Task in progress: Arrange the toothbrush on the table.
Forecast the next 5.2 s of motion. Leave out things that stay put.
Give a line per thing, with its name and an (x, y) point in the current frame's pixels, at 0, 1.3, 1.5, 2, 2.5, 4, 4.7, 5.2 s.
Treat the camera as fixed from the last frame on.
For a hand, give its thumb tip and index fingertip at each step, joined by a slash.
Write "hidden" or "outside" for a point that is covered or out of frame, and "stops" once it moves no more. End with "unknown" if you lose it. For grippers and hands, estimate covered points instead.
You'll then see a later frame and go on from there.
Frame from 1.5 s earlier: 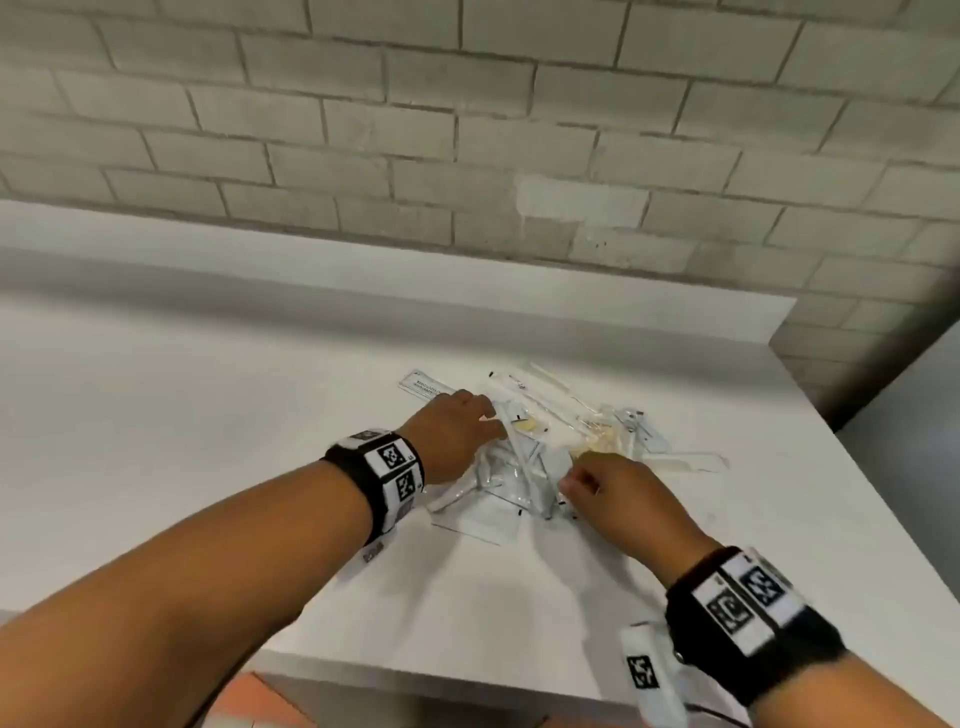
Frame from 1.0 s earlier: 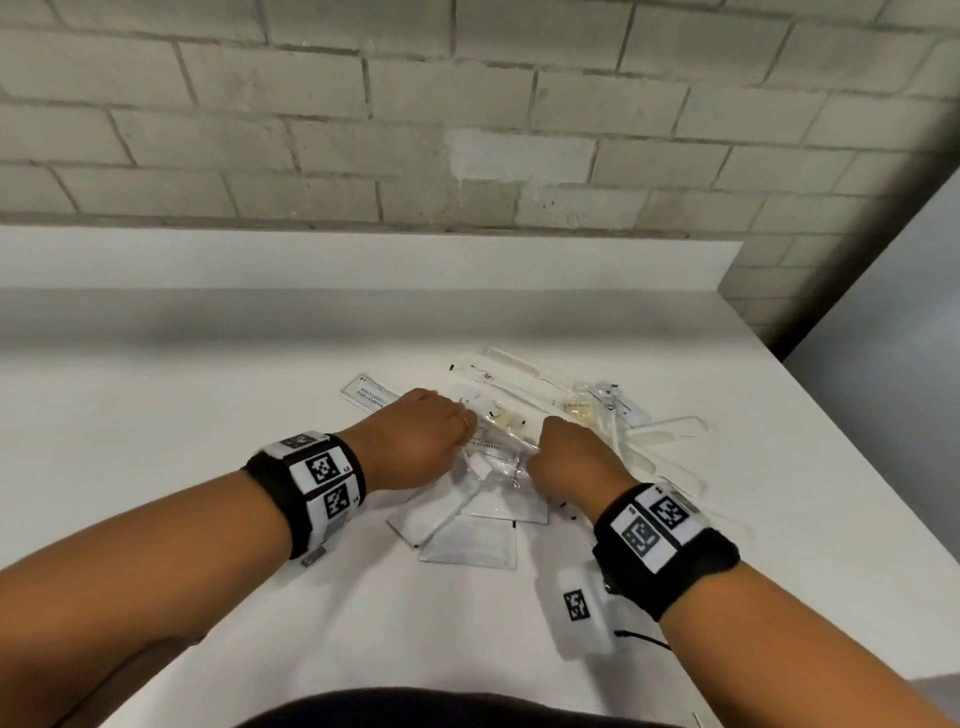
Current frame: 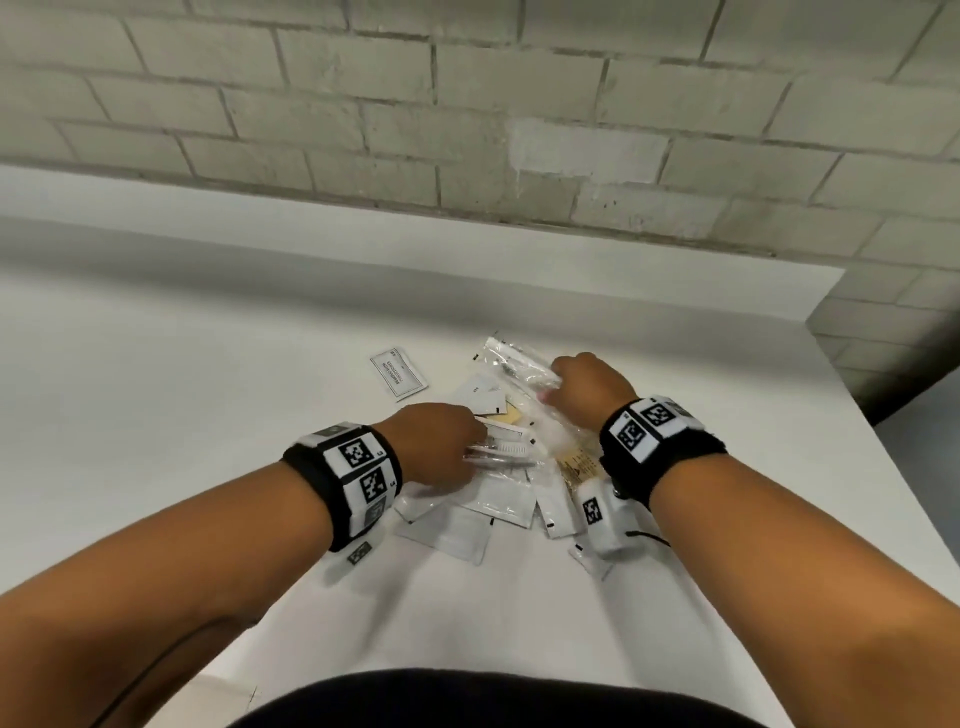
wrapped white toothbrush: hidden (347, 315) (343, 315) (351, 293) (338, 294) (348, 281) (342, 271) (333, 253)
wrapped white toothbrush: hidden (382, 326) (382, 326) (400, 331) (401, 323) (355, 289) (351, 278) (340, 248)
wrapped white toothbrush: hidden (416, 305) (416, 305) (416, 305) (416, 305) (416, 305) (416, 305) (452, 285)
left hand: (473, 464)/(472, 454) (344, 285)/(342, 270) (348, 293)/(350, 285) (352, 312)/(335, 299) (334, 294)/(348, 275) (358, 306)/(373, 285) (347, 311)/(365, 286) (363, 316)/(381, 295)
right hand: (541, 391)/(555, 384) (417, 278)/(448, 311) (434, 274)/(455, 272) (408, 338)/(402, 309) (410, 322)/(403, 316) (400, 294)/(392, 289) (375, 312)/(384, 299) (479, 305)/(484, 303)

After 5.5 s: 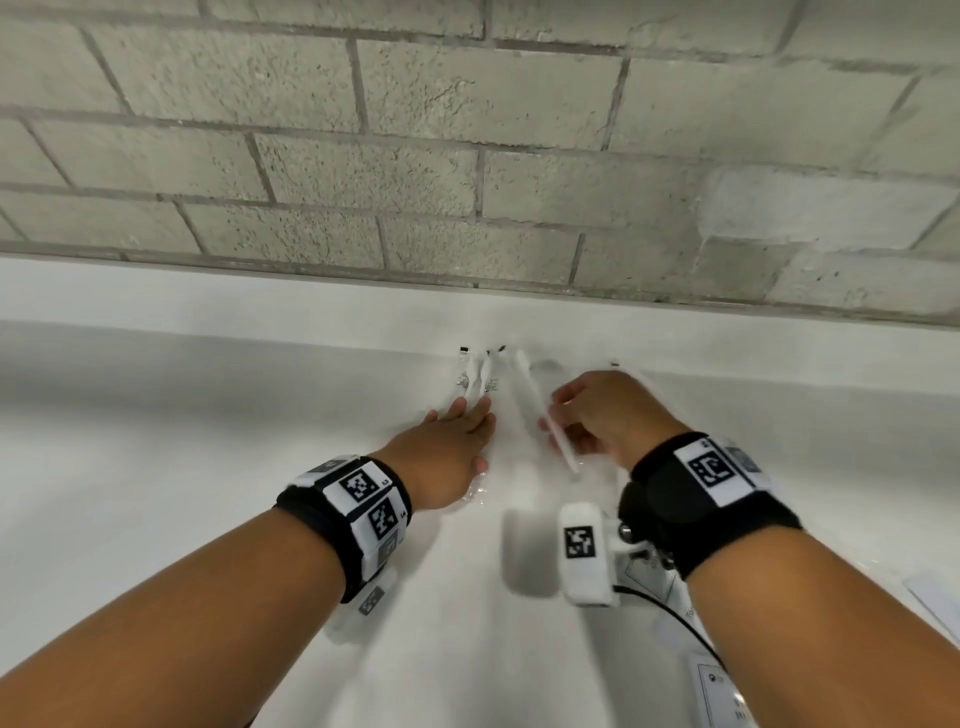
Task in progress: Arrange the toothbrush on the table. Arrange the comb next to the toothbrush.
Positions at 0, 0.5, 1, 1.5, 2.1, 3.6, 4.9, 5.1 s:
wrapped white toothbrush: (461, 387) (461, 387) (461, 387) (461, 387) (461, 387) (461, 387) (452, 388) (451, 415)
wrapped white toothbrush: (483, 387) (483, 387) (483, 387) (483, 387) (483, 387) (483, 387) (474, 391) (468, 416)
wrapped white toothbrush: (543, 410) (507, 413) stops
wrapped white toothbrush: (616, 428) (616, 428) (628, 439) (556, 429) (537, 420) (537, 420) (526, 412) (525, 425)
wrapped white toothbrush: (686, 429) (686, 429) (686, 429) (686, 429) hidden (557, 423) (547, 390) (546, 426)
left hand: (481, 456)/(492, 414) (484, 457)/(493, 407) (513, 478)/(515, 423) (516, 480)/(514, 423) (527, 473)/(526, 411) (542, 491)/(548, 436) (497, 464)/(471, 403) (515, 470)/(504, 417)
right hand: (553, 414)/(550, 407) (505, 463)/(503, 420) (650, 426)/(640, 426) (564, 440)/(566, 435) (610, 418)/(591, 400) (557, 460)/(555, 424) (517, 468)/(518, 405) (616, 461)/(606, 429)

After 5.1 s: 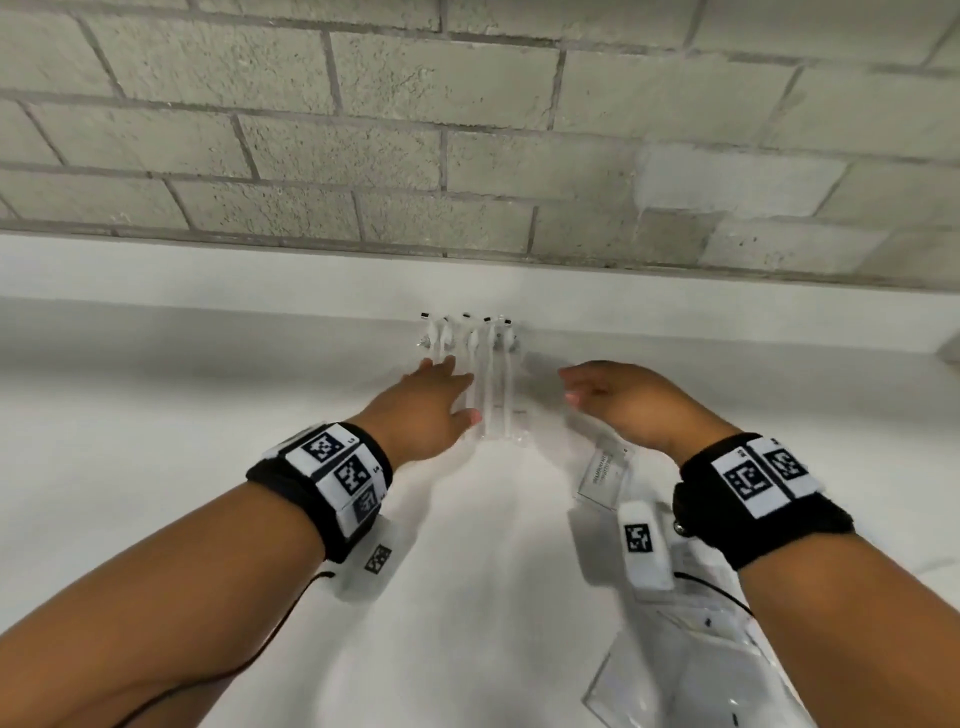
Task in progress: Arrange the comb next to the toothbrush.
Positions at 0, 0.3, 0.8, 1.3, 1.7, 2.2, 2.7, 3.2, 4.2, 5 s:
wrapped white comb: hidden hidden hidden hidden hidden hidden hidden hidden (590, 424) (580, 407)
white toothpaste sachet: hidden (634, 522) (701, 583) (662, 557) (648, 570) stops
left hand: (478, 409)/(470, 368) (591, 507)/(594, 458) (714, 597)/(700, 564) (733, 573)/(727, 549) (795, 612)/(706, 551) (808, 633)/(744, 614) outside outside (589, 393)/(573, 388) (575, 427)/(565, 409)
right hand: (563, 396)/(557, 373) (711, 543)/(689, 511) (835, 534)/(807, 521) (819, 495)/(806, 485) (928, 669)/(941, 632) outside/(951, 583) outside outside (624, 395)/(606, 376) (656, 321)/(664, 297)

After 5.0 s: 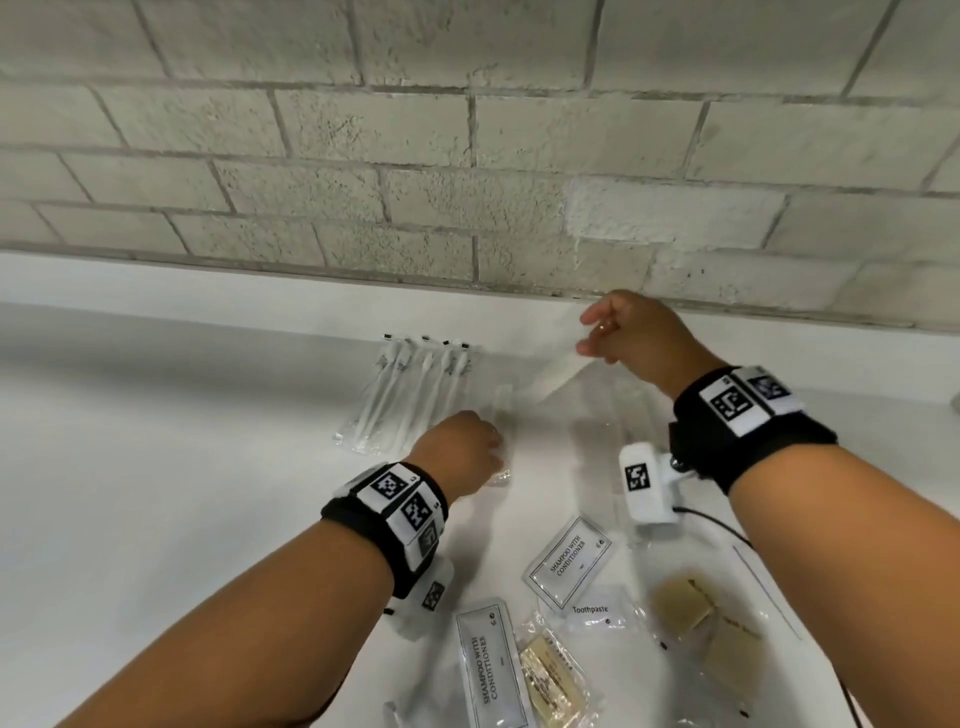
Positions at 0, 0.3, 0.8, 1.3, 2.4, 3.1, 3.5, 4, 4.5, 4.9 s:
wrapped white comb: (502, 432) (502, 431) (502, 419) (503, 410) (502, 399) stops
wrapped white comb: (558, 375) (541, 439) (526, 435) (526, 422) (523, 409) stops
wrapped white comb: hidden hidden hidden hidden (547, 445) (547, 431) (547, 417) stops
wrapped white comb: hidden hidden hidden hidden hidden hidden (654, 431) (597, 437) (577, 429) (572, 425)
wrapped white comb: hidden hidden (650, 404) (650, 404) (650, 404) (650, 404) (650, 404) (650, 404) (650, 404) (660, 426)
left hand: (497, 452)/(497, 434) (496, 462)/(499, 433) (501, 462)/(502, 439) (497, 455)/(504, 437) (520, 461)/(525, 441) (519, 468)/(530, 434) (552, 464)/(562, 433) (552, 467)/(557, 438) (548, 466)/(558, 438) (569, 458)/(581, 434)
right hand: (575, 350)/(583, 327) (534, 386)/(537, 360) (534, 466)/(534, 425) (515, 463)/(522, 409) (566, 455)/(563, 442) (547, 445)/(550, 412) (642, 455)/(675, 438) (602, 446)/(610, 422) (577, 451)/(575, 432) (657, 433)/(667, 425)

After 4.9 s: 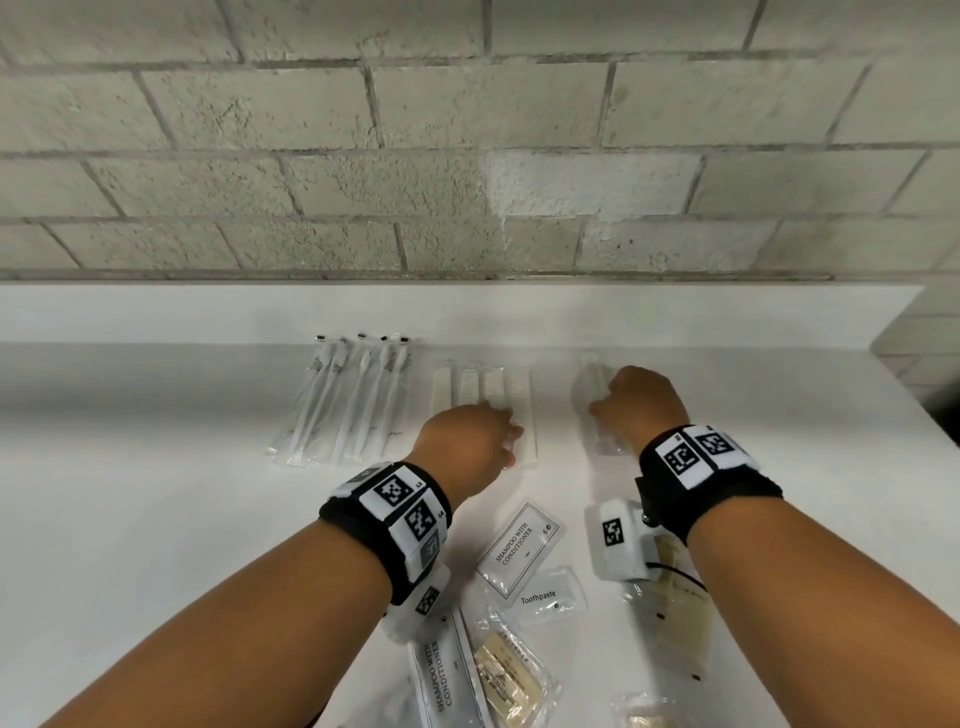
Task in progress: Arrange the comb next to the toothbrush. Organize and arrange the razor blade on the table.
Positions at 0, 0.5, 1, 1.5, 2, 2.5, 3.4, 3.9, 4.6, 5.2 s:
wrapped white comb: (441, 390) (441, 390) (446, 408) (442, 390) (439, 411) stops
wrapped white comb: (598, 402) (552, 429) (545, 419) stops
white shampoo sachet: (518, 551) (518, 551) (518, 551) (518, 551) (518, 551) (547, 582) (433, 670) (402, 560) (434, 616) (432, 613)
white shampoo sachet: (447, 672) (447, 672) (447, 672) (447, 672) (447, 672) (416, 694) outside hidden hidden hidden
white shampoo sachet: hidden hidden hidden hidden outside outside outside outside (403, 699) hidden
left hand: (514, 445)/(526, 418) (518, 454)/(527, 430) (431, 442)/(437, 438) (453, 436)/(480, 416) (476, 446)/(478, 446) (540, 639)/(522, 567) outside/(456, 652) (408, 625)/(385, 600) (432, 712)/(397, 676) (458, 694)/(468, 638)
right hand: (600, 409)/(611, 400) (549, 440)/(555, 411) (553, 440)/(546, 406) (540, 447)/(524, 412) (555, 451)/(541, 415) (605, 651)/(600, 618) outside/(608, 704) outside/(526, 667) outside outside

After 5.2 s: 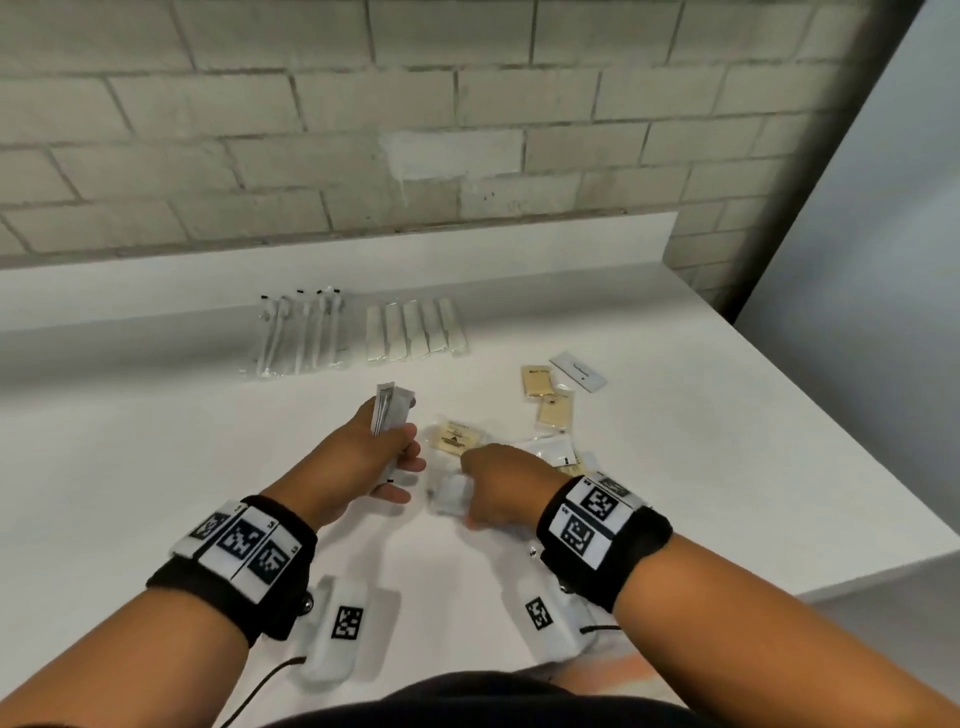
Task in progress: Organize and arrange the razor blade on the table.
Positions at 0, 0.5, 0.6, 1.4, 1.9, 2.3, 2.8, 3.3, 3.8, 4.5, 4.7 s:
white shampoo sachet: (391, 410) (574, 344) (586, 337) (579, 334) (578, 326) (569, 331) (567, 318) (527, 308) (545, 336) (574, 335) (598, 353)
white shampoo sachet: (449, 492) (627, 367) (646, 362) (626, 337) (618, 336) (648, 329) (645, 289) (668, 334) (643, 317) (666, 280) (636, 304)
white shampoo sachet: hidden hidden hidden (675, 328) (648, 337) hidden hidden hidden hidden hidden hidden
left hand: (414, 423)/(416, 404) (614, 340)/(633, 346) (649, 359)/(653, 343) (636, 336)/(634, 320) (631, 315)/(632, 317) (631, 339)/(625, 327) (619, 315)/(616, 327) (580, 321)/(578, 305) (566, 330)/(579, 319) (587, 356)/(579, 338) (599, 356)/(583, 336)
right hand: (463, 515)/(466, 476) (644, 365)/(613, 351) (666, 362)/(639, 310) (670, 334)/(677, 335) (621, 339)/(611, 320) (632, 325)/(608, 312) (632, 296)/(635, 279) (653, 332)/(663, 325) (626, 298)/(622, 289) (648, 268)/(642, 254) (622, 310)/(620, 299)

